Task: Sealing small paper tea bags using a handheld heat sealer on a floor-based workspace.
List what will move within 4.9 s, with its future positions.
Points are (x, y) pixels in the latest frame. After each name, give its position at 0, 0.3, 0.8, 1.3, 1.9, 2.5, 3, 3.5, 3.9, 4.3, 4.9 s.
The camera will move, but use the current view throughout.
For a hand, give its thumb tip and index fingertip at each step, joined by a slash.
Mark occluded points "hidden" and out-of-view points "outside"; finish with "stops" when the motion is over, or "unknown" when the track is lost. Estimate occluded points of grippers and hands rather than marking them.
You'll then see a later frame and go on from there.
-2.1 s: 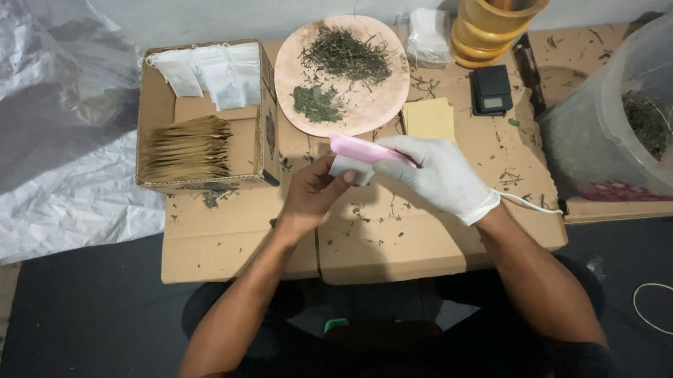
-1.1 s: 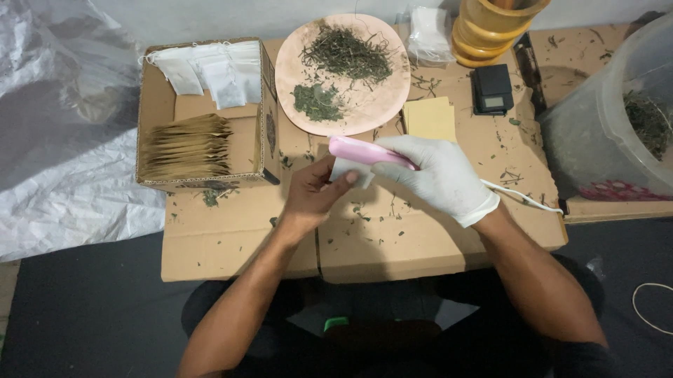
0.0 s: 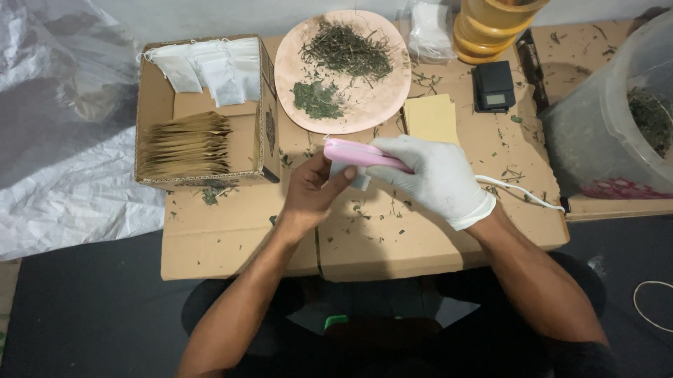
pink handheld heat sealer: (376, 156) (377, 158) (372, 159) (373, 161) (373, 165) (366, 186) (362, 192) (362, 186) (365, 179) (372, 167) (379, 156)
left hand: (359, 173)/(357, 162) (356, 173)/(356, 160) (346, 173)/(342, 151) (349, 174)/(337, 137) (349, 174)/(343, 144) (332, 165)/(340, 181) (325, 166)/(338, 170) (326, 160)/(339, 166) (330, 164)/(338, 142) (316, 174)/(327, 129) (343, 178)/(346, 170)
right hand: (372, 176)/(367, 147) (372, 171)/(366, 148) (368, 170)/(371, 155) (368, 169)/(369, 154) (365, 176)/(370, 162) (365, 198)/(354, 177) (365, 202)/(352, 179) (361, 201)/(349, 173) (364, 197)/(354, 165) (372, 187)/(367, 154) (376, 174)/(369, 143)

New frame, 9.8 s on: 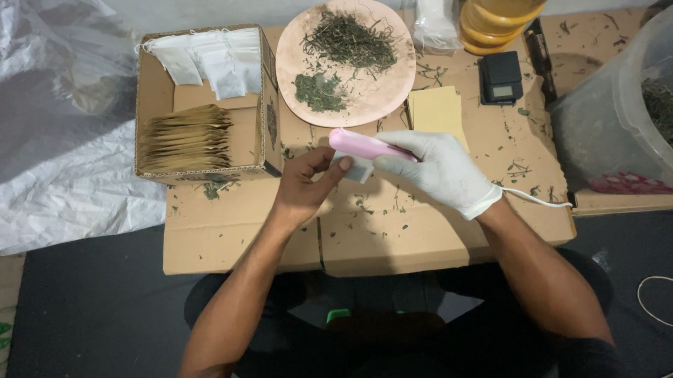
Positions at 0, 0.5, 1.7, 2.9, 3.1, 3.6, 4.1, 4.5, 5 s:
pink handheld heat sealer: (381, 150) (378, 151) (508, 140) (498, 158) stops
white paper tea bag: (353, 166) (355, 162) (329, 141) stops
tan paper envelope: (435, 118) (435, 118) (435, 118) (435, 118) (435, 118) (436, 131) (438, 136) (442, 146) (443, 143)
left hand: (347, 163)/(348, 170) (343, 160)/(350, 163) (320, 149)/(328, 143) (319, 145)/(325, 142) (319, 139)/(325, 144) stops
right hand: (379, 165)/(374, 138) (380, 164)/(374, 138) (496, 151)/(521, 141) (443, 169)/(440, 116) (440, 168)/(432, 125) (452, 169)/(440, 136) (444, 166)/(440, 154) (447, 172)/(446, 162) (448, 162)/(451, 160)

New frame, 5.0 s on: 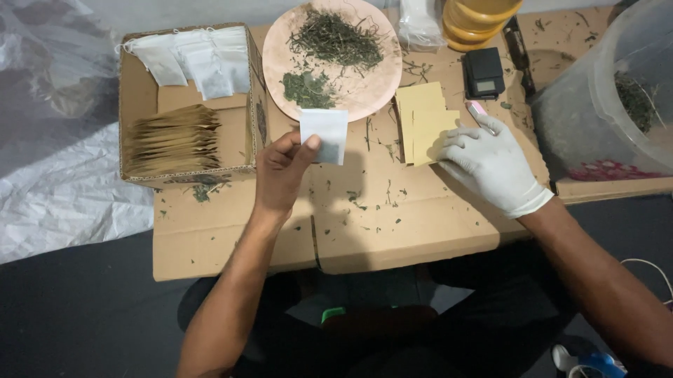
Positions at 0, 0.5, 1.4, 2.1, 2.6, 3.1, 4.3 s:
white paper tea bag: (324, 136) (341, 145) (363, 165) (360, 167) (358, 164) (414, 116) hidden
tan paper envelope: (435, 136) (467, 110) (366, 154) (359, 176) (358, 171) (331, 147) (345, 151)
left hand: (315, 138)/(322, 143) (331, 154)/(337, 149) (349, 167)/(355, 164) (351, 174)/(355, 164) (347, 172)/(354, 159) (310, 139)/(320, 149) (311, 154)/(299, 122)
right hand: (438, 156)/(440, 154) (465, 115)/(483, 104) (381, 153)/(378, 143) (363, 163)/(339, 123) (369, 155)/(350, 128) (433, 107)/(428, 101) (386, 144)/(392, 146)

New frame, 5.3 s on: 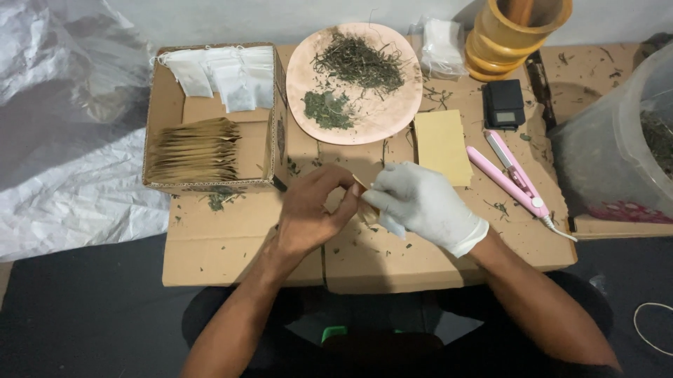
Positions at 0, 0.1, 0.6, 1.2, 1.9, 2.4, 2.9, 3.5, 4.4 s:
white paper tea bag: (390, 218) (388, 218) (389, 223) (389, 228) (389, 240) (383, 248) (396, 220) (415, 179) (393, 167)
tan paper envelope: (363, 200) (363, 201) (361, 199) (368, 202) (372, 212) (369, 211) (365, 203) (363, 194) (363, 189)
left hand: (353, 185)/(357, 190) (351, 184)/(353, 189) (365, 197)/(366, 193) (384, 221)/(382, 173) (388, 244)/(388, 172) (388, 244)/(385, 173) (389, 233)/(383, 165) (388, 227)/(366, 160) (389, 224)/(361, 149)
right hand: (370, 192)/(382, 208) (367, 190)/(377, 201) (368, 196)/(379, 187) (388, 200)/(388, 195) (404, 213)/(371, 202) (390, 221)/(375, 219) (388, 202)/(378, 184) (424, 173)/(413, 162) (389, 167)/(380, 156)

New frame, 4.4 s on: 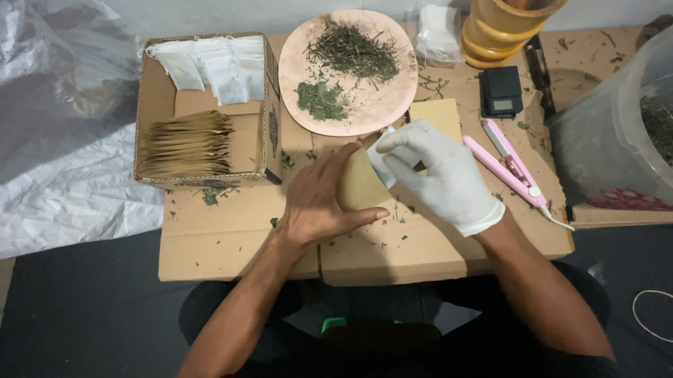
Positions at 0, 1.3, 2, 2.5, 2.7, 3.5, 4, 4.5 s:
white paper tea bag: (389, 160) (374, 163) (373, 159) (368, 159) (365, 162) hidden hidden hidden
tan paper envelope: (360, 183) (351, 173) (351, 173) (351, 173) (350, 174) (356, 163) stops
left hand: (385, 218)/(357, 142) (378, 192)/(344, 133) (376, 187)/(348, 136) (375, 188)/(348, 141) (374, 185)/(350, 141) (315, 162)/(343, 145) (302, 153)/(344, 135) (306, 151)/(330, 177)
right hand: (385, 159)/(375, 148) (376, 169)/(378, 158) (374, 169)/(372, 155) (375, 173)/(363, 170) (361, 187)/(359, 174) (395, 169)/(378, 163) (386, 171)/(374, 159) (380, 178)/(368, 161)

